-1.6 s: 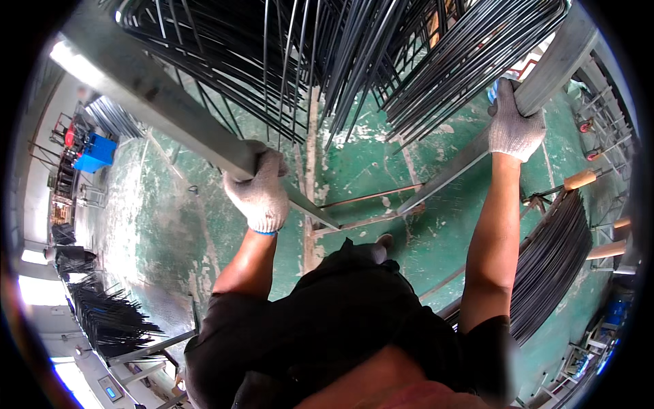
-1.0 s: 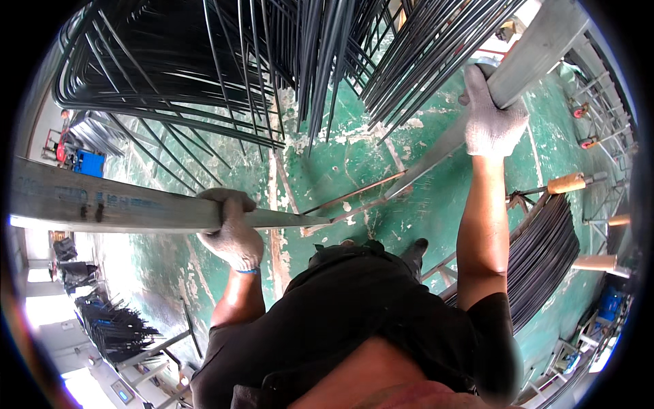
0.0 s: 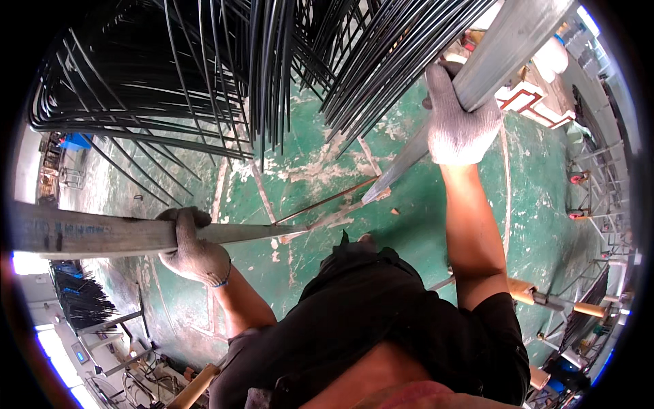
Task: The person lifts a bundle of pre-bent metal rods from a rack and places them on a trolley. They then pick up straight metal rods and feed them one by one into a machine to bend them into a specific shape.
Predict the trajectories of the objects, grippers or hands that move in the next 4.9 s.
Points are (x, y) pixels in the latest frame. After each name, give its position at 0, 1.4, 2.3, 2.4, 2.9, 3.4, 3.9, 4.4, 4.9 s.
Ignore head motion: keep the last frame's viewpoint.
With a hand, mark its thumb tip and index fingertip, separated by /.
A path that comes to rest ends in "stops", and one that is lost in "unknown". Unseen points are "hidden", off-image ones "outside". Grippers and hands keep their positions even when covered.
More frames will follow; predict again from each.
metal rack trolley loaded with bent black rods: (271, 92) outside outside outside outside outside outside outside outside
left hand: (185, 212)/(178, 209) (305, 2)/(300, 3) outside outside outside outside outside outside outside
right hand: (437, 71)/(440, 67) outside outside outside outside outside outside outside outside

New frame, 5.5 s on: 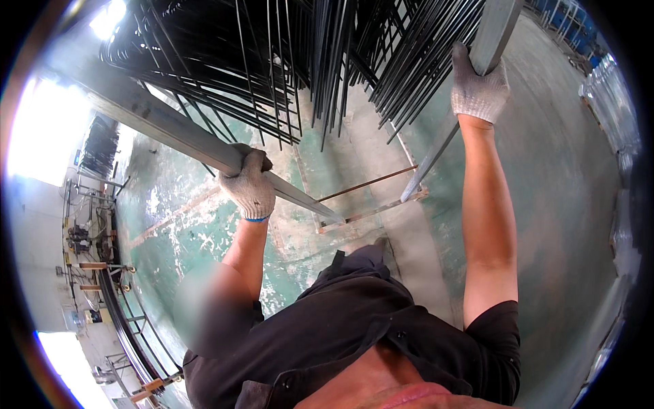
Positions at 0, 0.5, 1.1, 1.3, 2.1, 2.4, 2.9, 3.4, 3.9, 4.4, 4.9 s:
metal rack trolley loaded with bent black rods: (327, 77) (396, 29) outside outside outside outside outside outside outside outside (224, 15)
left hand: (256, 154)/(254, 154) (350, 110)/(351, 110) (423, 74)/(424, 71) (430, 65)/(429, 62) (394, 16)/(390, 15) outside outside outside (233, 14)/(233, 16) (204, 30)/(200, 35) (210, 70)/(210, 72)
right hand: (458, 45)/(476, 52) (502, 33)/(506, 39) (517, 19)/(518, 21) (511, 14)/(511, 16) outside outside outside outside outside outside outside

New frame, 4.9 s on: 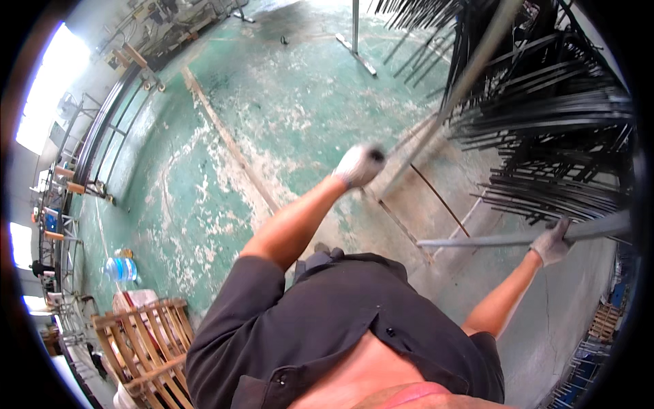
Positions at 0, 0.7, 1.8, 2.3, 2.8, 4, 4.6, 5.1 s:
metal rack trolley loaded with bent black rods: (516, 128) (520, 97) stops
left hand: (383, 162)/(381, 156) (239, 189)/(240, 191) (195, 74)/(196, 77) (197, 39)/(199, 40) (195, 4)/(196, 4) outside outside outside
right hand: (565, 214)/(568, 222) (341, 135)/(348, 134) (265, 57)/(266, 60) (229, 17)/(234, 17) (237, 18)/(241, 19) outside outside outside

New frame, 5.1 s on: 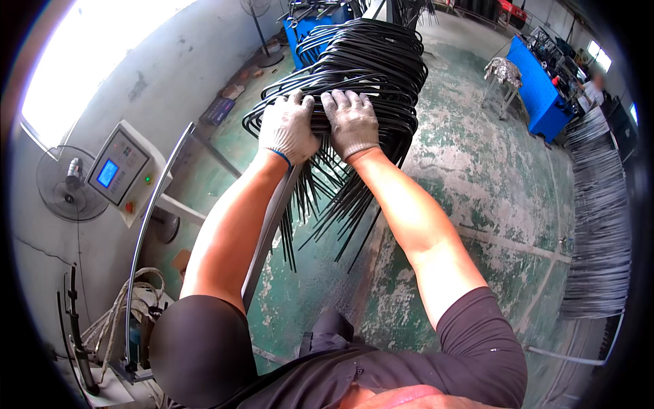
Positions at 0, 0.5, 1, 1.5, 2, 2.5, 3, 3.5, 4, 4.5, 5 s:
bundle of bent black metal rods: (349, 90) (369, 56) (374, 35) (384, 31) (387, 45) stops
left hand: (315, 130)/(308, 103) (354, 59)/(350, 46) (368, 29)/(366, 19) (346, 86)/(324, 84) (313, 366)/(295, 371) (358, 403)/(354, 399) outside outside unknown
right hand: (333, 113)/(328, 93) (370, 53)/(365, 40) (379, 27)/(375, 18) (388, 28)/(381, 18) (391, 202)/(386, 189) (325, 279)/(318, 269) outside (264, 408)/(264, 402) outside outside outside

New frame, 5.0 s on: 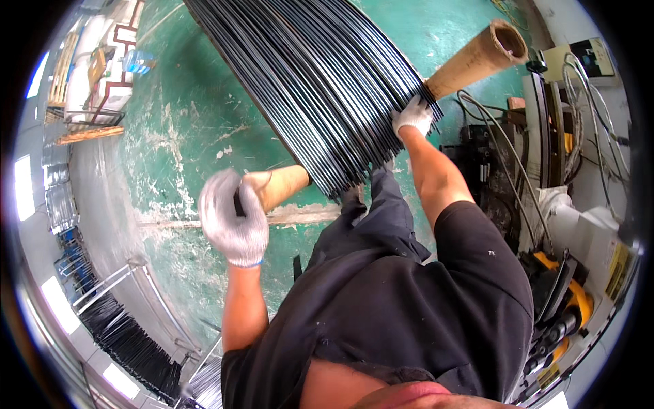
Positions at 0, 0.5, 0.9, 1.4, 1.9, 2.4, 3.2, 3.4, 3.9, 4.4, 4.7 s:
small bunch of long straight black rods: hidden hidden (348, 53) (347, 42) (385, 126) (445, 255) (529, 287) (538, 280) (551, 287) stops
left hand: (241, 187)/(235, 180) (234, 189)/(229, 183) (232, 188)/(228, 183) (240, 185)/(235, 180) (376, 135)/(380, 138) (450, 159)/(450, 165) (605, 237)/(609, 228) (597, 178)/(592, 183) (583, 192)/(581, 202) (586, 190)/(586, 197) (587, 174)/(587, 182)
right hand: (398, 113)/(419, 102) (399, 120)/(406, 117) (395, 122)/(401, 115) (389, 115)/(397, 114) (443, 266)/(453, 265) (457, 331)/(457, 333) (492, 352)/(495, 346) (512, 351)/(511, 348) (533, 335)/(528, 331) stops

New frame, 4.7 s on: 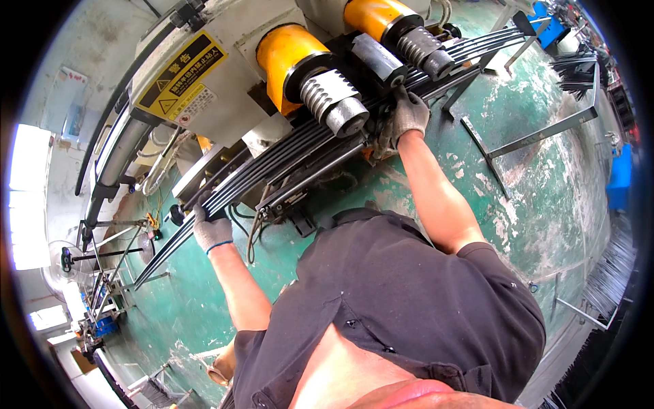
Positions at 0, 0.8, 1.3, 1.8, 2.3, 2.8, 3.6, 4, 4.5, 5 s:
small bunch of long straight black rods: (327, 125) (331, 128) (337, 127) (363, 107) (386, 95) (365, 111) (365, 111) (365, 111) (365, 111) (383, 87)
left hand: (196, 204)/(201, 193) (204, 209)/(211, 196) (209, 214)/(218, 198) (152, 289)/(157, 275) (150, 288)/(153, 274) (218, 263)/(227, 255) (300, 196)/(292, 187) (288, 177)/(277, 166) (304, 138)/(311, 128) (133, 219)/(142, 194)
right hand: (400, 86)/(393, 92) (408, 93)/(404, 95) (418, 117)/(414, 116) (449, 188)/(449, 193) (442, 192)/(442, 195) (436, 176)/(438, 182) (438, 181)/(441, 185) (422, 182)/(424, 183) (427, 182)/(427, 180) (424, 147)/(420, 142)

